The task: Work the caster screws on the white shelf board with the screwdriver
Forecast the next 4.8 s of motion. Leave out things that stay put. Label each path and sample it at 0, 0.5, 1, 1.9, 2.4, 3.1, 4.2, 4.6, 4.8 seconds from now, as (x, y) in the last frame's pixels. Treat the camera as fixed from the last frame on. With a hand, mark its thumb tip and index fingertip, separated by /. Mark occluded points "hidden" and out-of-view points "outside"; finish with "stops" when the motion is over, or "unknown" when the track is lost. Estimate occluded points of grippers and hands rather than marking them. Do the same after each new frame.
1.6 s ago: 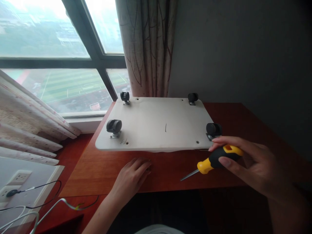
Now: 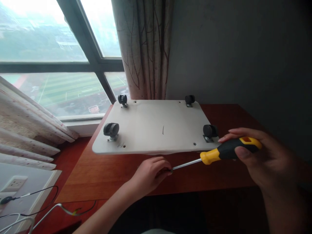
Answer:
yellow and black screwdriver: (217, 154) (218, 153) (205, 74) (188, 75) (189, 78) stops
metal screw: (171, 170) (171, 171) (182, 110) (180, 101) stops
left hand: (170, 172)/(171, 172) (172, 173)/(172, 173) (180, 113)/(180, 113) (180, 100)/(181, 100) (175, 104)/(177, 102) (135, 150)/(140, 145) (133, 165)/(140, 153) stops
right hand: (232, 147)/(231, 135) (229, 146)/(232, 131) (204, 63)/(207, 48) (185, 67)/(186, 60) (183, 70)/(188, 65) (187, 70)/(186, 67) (186, 69)/(187, 67) (187, 68)/(187, 66) (185, 69)/(186, 64)

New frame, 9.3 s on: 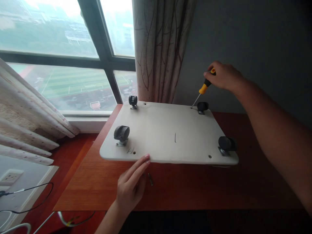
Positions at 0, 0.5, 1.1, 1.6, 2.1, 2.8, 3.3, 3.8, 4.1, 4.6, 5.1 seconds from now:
yellow and black screwdriver: (204, 86) (203, 87) (205, 87) (205, 88) (204, 88) (203, 86) (209, 83) (217, 169) (209, 181) (210, 180) (201, 152)
metal screw: (151, 180) (151, 180) (151, 180) (151, 180) (151, 180) (151, 180) (151, 180) (151, 180) (148, 175) (141, 166) (135, 156)
left hand: (142, 173)/(150, 163) (142, 173)/(150, 163) (142, 173)/(151, 163) (142, 173)/(150, 163) (142, 173)/(151, 163) (142, 173)/(151, 163) (142, 174)/(151, 164) (143, 181)/(152, 176) (149, 184)/(153, 183) (154, 180)/(156, 179) (134, 158)/(136, 156)
right hand: (204, 76)/(208, 71) (203, 75)/(205, 71) (204, 78)/(205, 72) (203, 77)/(209, 73) (203, 77)/(206, 71) (202, 78)/(205, 71) (209, 73)/(211, 66) (229, 160)/(222, 147) (223, 172)/(216, 160) (227, 172)/(220, 160) (226, 146)/(225, 131)

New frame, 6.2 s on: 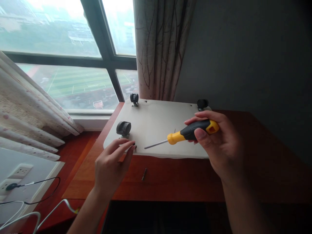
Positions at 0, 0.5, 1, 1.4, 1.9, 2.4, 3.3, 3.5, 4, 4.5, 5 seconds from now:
yellow and black screwdriver: (182, 136) (170, 152) (110, 128) (103, 118) (103, 118) (106, 118) (108, 117) (110, 116) (114, 113) (121, 112) (115, 110)
left hand: (133, 148)/(134, 143) (162, 165)/(158, 146) (123, 135)/(116, 128) (118, 127)/(105, 118) (118, 128)/(106, 120) (120, 129)/(111, 120) (121, 128)/(113, 118) (121, 124)/(113, 109) (121, 117)/(116, 106) (115, 110)/(117, 98) (109, 99)/(111, 95)
right hand: (195, 130)/(196, 118) (168, 154)/(171, 133) (261, 143)/(259, 128) (259, 154)/(255, 150) (240, 156)/(236, 155) (237, 157)/(234, 156) (237, 158)/(234, 156) (236, 157)/(233, 156) (240, 157)/(232, 155) (236, 154)/(233, 148) (235, 153)/(233, 148)

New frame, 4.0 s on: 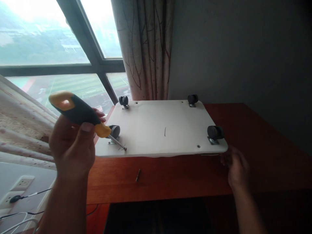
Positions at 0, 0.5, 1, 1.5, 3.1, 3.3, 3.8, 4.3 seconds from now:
yellow and black screwdriver: (89, 120) (95, 118) (88, 117) (89, 119) (94, 120) (95, 119) (93, 119) (96, 118)
left hand: (95, 124)/(92, 112) (85, 118)/(92, 105) (76, 107)/(84, 102) (95, 114)/(94, 104) (80, 116)/(87, 101) (60, 106)/(86, 99) (69, 108)/(85, 100) (70, 112)/(85, 101)
right hand: (232, 149)/(225, 148) (227, 147)/(225, 141) stops

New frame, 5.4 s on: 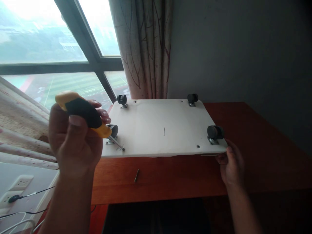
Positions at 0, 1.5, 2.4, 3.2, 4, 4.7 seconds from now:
yellow and black screwdriver: hidden (91, 119) (92, 121) (87, 124) (96, 124) (96, 123)
right hand: (227, 147)/(224, 141) (228, 147)/(224, 141) (228, 146)/(224, 141) (228, 147)/(224, 141) (228, 146)/(224, 141) (233, 149)/(231, 143)

